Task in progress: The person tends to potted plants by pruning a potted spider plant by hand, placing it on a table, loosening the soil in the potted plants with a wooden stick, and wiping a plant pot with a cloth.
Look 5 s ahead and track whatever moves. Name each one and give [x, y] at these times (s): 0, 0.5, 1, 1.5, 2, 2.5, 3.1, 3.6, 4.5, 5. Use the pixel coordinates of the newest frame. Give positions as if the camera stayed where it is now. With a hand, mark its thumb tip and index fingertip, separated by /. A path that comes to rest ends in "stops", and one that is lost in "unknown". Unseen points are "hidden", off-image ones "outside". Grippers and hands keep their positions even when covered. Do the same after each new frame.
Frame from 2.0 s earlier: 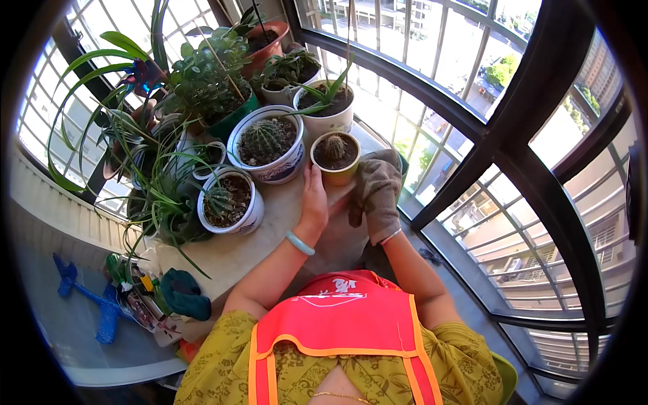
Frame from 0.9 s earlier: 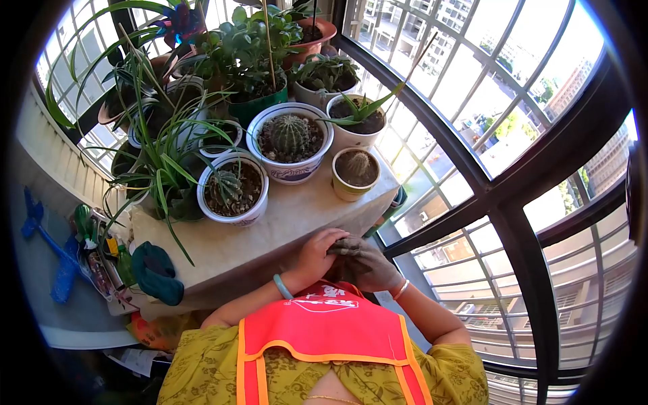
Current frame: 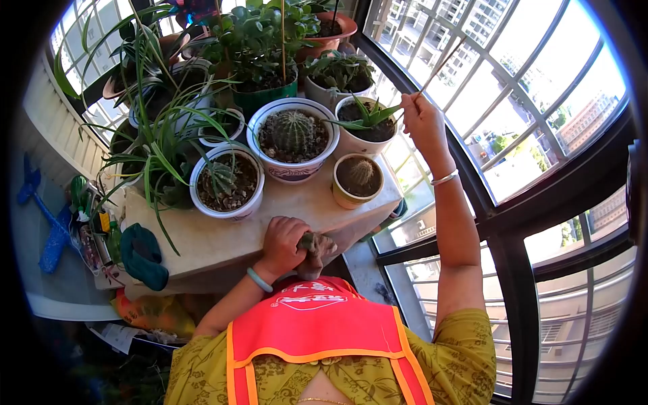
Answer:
thin wooden stick: [427, 83] [456, 83] [443, 74] [433, 88] [414, 107] [417, 105] [446, 98] [448, 105] [378, 39] [382, 47]
right hand: [403, 98]/[404, 108] [427, 91]/[422, 107] [412, 90]/[411, 105] [403, 100]/[400, 113] [383, 117]/[383, 125] [382, 114]/[383, 119] [420, 101]/[414, 114] [413, 108]/[409, 118] [361, 52]/[367, 69] [366, 58]/[370, 74]

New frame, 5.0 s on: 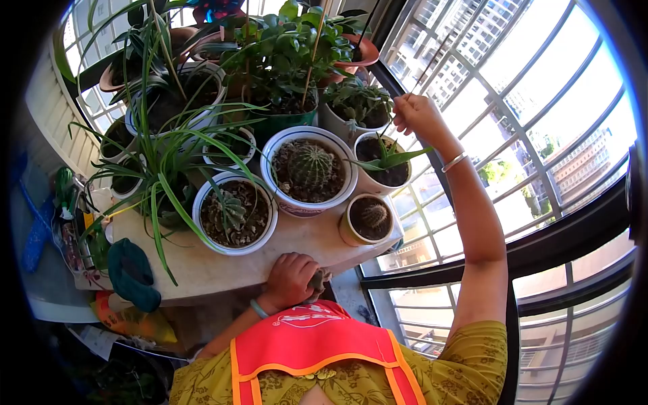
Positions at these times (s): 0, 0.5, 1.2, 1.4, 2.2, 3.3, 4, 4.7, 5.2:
thin wooden stick: [414, 89] [436, 89] [462, 150] [460, 152] [460, 152] [482, 158] [451, 196] [443, 206] [467, 190]
right hand: [396, 98]/[395, 114] [418, 93]/[415, 111] [433, 155]/[426, 167] [426, 168]/[423, 170] [376, 251]/[387, 227] [461, 160]/[453, 167] [429, 188]/[419, 189] [422, 193]/[414, 193] [455, 183]/[442, 184]

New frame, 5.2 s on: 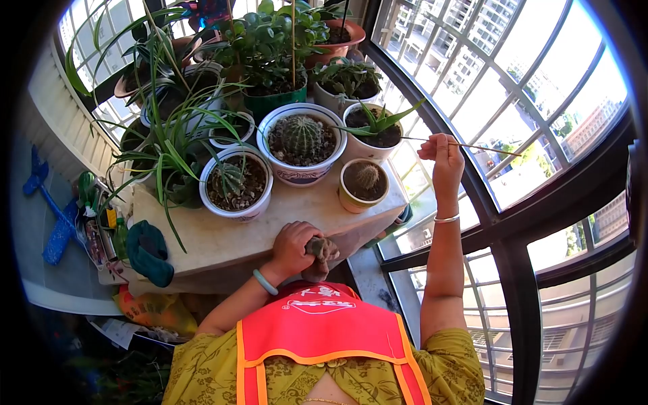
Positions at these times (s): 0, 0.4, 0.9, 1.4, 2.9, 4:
thin wooden stick: [459, 145] [458, 148] [458, 148] [460, 152] [425, 93] [357, 54]
right hand: [442, 136]/[430, 140] [438, 137]/[427, 140] [441, 137]/[429, 140] [443, 140]/[432, 143] [436, 83]/[423, 92] [348, 67]/[358, 80]

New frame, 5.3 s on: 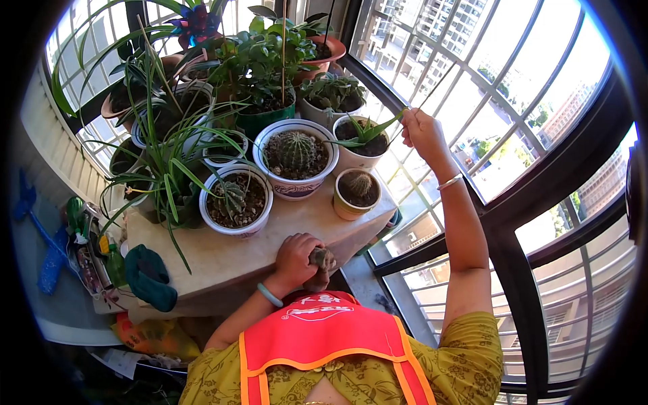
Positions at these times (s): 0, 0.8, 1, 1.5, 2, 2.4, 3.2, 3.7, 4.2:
small yellow pot with cactus: [356, 193] [356, 193] [355, 194] [376, 194] [384, 188] stops
brown cloth: [321, 266] [326, 261] [333, 254] [352, 249] [365, 242] [362, 247] [352, 254] [335, 230] [209, 314]
thin wooden stick: [420, 105] [406, 99] [406, 99] [406, 99] [406, 99] [406, 99] [406, 99] hidden hidden
left hand: [315, 257]/[319, 248] [317, 245]/[324, 220] [324, 230]/[329, 198] [352, 233]/[355, 197] [361, 223]/[366, 186] [354, 232]/[358, 195] [296, 295]/[301, 270] [259, 308]/[266, 294] [164, 312]/[161, 304]
right hand: [406, 110]/[405, 124] [379, 210]/[379, 196] [373, 210]/[371, 192] [390, 209]/[390, 192] [397, 204]/[399, 189] [399, 207]/[403, 193] [358, 239]/[366, 224] [325, 213]/[327, 197] [224, 317]/[207, 306]

